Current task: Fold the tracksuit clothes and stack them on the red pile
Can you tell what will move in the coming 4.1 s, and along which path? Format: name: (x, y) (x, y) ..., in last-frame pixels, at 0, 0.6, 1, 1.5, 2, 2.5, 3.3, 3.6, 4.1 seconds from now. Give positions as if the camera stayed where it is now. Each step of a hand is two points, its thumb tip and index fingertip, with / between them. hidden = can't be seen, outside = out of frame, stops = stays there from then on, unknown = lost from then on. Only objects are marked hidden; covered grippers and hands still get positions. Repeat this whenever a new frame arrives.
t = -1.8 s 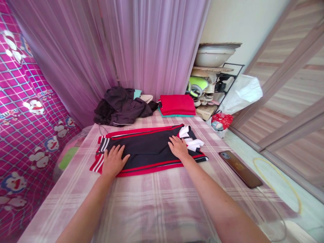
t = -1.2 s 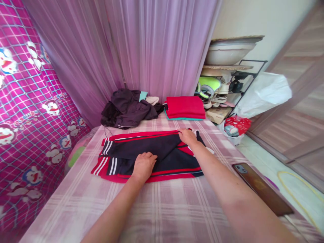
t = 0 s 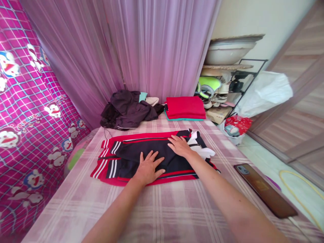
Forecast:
left hand: (165, 169)/(165, 158) (161, 166)/(163, 165) (163, 168)/(164, 165) (163, 169)/(164, 166) (166, 171)/(169, 162) (166, 170)/(169, 162) (167, 170)/(169, 161) (157, 159)/(155, 151) (133, 154)/(131, 145)
right hand: (168, 144)/(167, 139) (185, 139)/(182, 135) (193, 133)/(189, 129) (189, 130)/(190, 129) (175, 134)/(174, 129) (170, 142)/(170, 136) (171, 150)/(171, 143) stops

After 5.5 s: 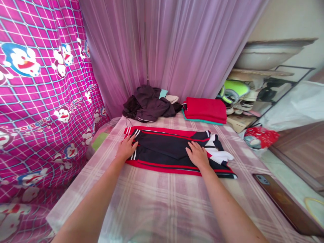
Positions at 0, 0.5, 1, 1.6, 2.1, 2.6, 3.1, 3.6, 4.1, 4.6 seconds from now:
left hand: (137, 142)/(135, 135) (136, 142)/(134, 134) (136, 141)/(134, 134) (136, 141)/(134, 134) (137, 142)/(136, 136) (132, 141)/(133, 136) (122, 142)/(123, 144) (126, 145)/(122, 150) (125, 147)/(121, 152) (124, 150)/(120, 156)
right hand: (187, 148)/(188, 143) (187, 148)/(188, 143) (187, 148)/(188, 143) (188, 148)/(187, 143) (188, 149)/(188, 144) (189, 149)/(188, 144) (191, 149)/(189, 145) (173, 154)/(170, 149) (150, 139)/(147, 137) (134, 130)/(134, 129)

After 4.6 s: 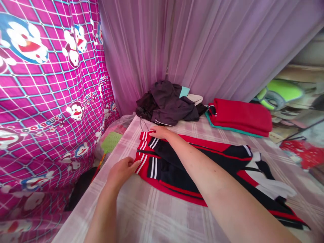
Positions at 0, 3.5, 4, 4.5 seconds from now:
red and navy tracksuit jacket: (204, 170) (202, 166) (201, 168) (194, 153)
left hand: (140, 161)/(135, 166) (180, 144)/(174, 148) (187, 126)/(183, 128) unknown
right hand: (150, 134)/(149, 132) (228, 144)/(224, 143) (220, 135)/(218, 132) (222, 130)/(224, 124)

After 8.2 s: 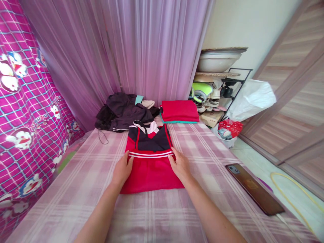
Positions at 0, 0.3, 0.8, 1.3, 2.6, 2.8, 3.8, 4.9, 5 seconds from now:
left hand: (132, 157)/(131, 151) (130, 152)/(129, 148) (150, 160)/(148, 151) (147, 160)/(144, 150) (126, 180)/(131, 172) (146, 164)/(147, 155) (144, 157)/(145, 151) (118, 194)/(124, 172) (118, 183)/(121, 172)
right hand: (169, 155)/(169, 148) (169, 150)/(167, 143) (168, 150)/(167, 143) (157, 159)/(158, 150) (175, 178)/(170, 170) (156, 165)/(153, 157) (160, 157)/(157, 153) (181, 185)/(174, 173) (180, 181)/(175, 174)

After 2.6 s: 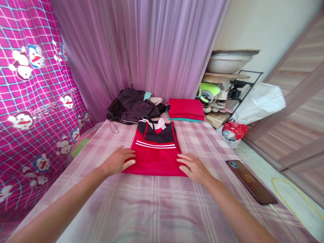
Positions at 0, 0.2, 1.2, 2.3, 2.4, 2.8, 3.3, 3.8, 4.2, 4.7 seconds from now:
left hand: (136, 163)/(139, 158) (152, 152)/(153, 145) (151, 146)/(152, 142) (127, 174)/(133, 158) (128, 165)/(130, 158) (124, 151)/(124, 153) (133, 126)/(132, 131) (143, 131)/(142, 127) (152, 138)/(151, 133) (148, 136)/(146, 132)
right hand: (178, 165)/(174, 159) (162, 153)/(160, 147) (165, 148)/(163, 145) (183, 173)/(178, 162) (183, 169)/(178, 163) (186, 159)/(183, 157) (177, 132)/(177, 136) (170, 131)/(171, 126) (162, 140)/(162, 135) (173, 142)/(171, 137)

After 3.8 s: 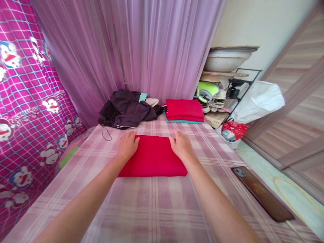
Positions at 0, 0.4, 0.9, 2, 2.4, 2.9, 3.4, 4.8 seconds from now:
left hand: (139, 138)/(138, 132) (148, 145)/(148, 139) (144, 142)/(142, 137) (123, 152)/(124, 148) (125, 159)/(123, 159) (122, 169)/(122, 161) (119, 170)/(119, 163) (117, 172)/(121, 166)
right hand: (168, 136)/(169, 130) (160, 146)/(160, 140) (172, 148)/(170, 142) (183, 151)/(179, 147) (185, 161)/(180, 161) (185, 175)/(182, 170) (183, 176)/(184, 176) (187, 171)/(183, 167)

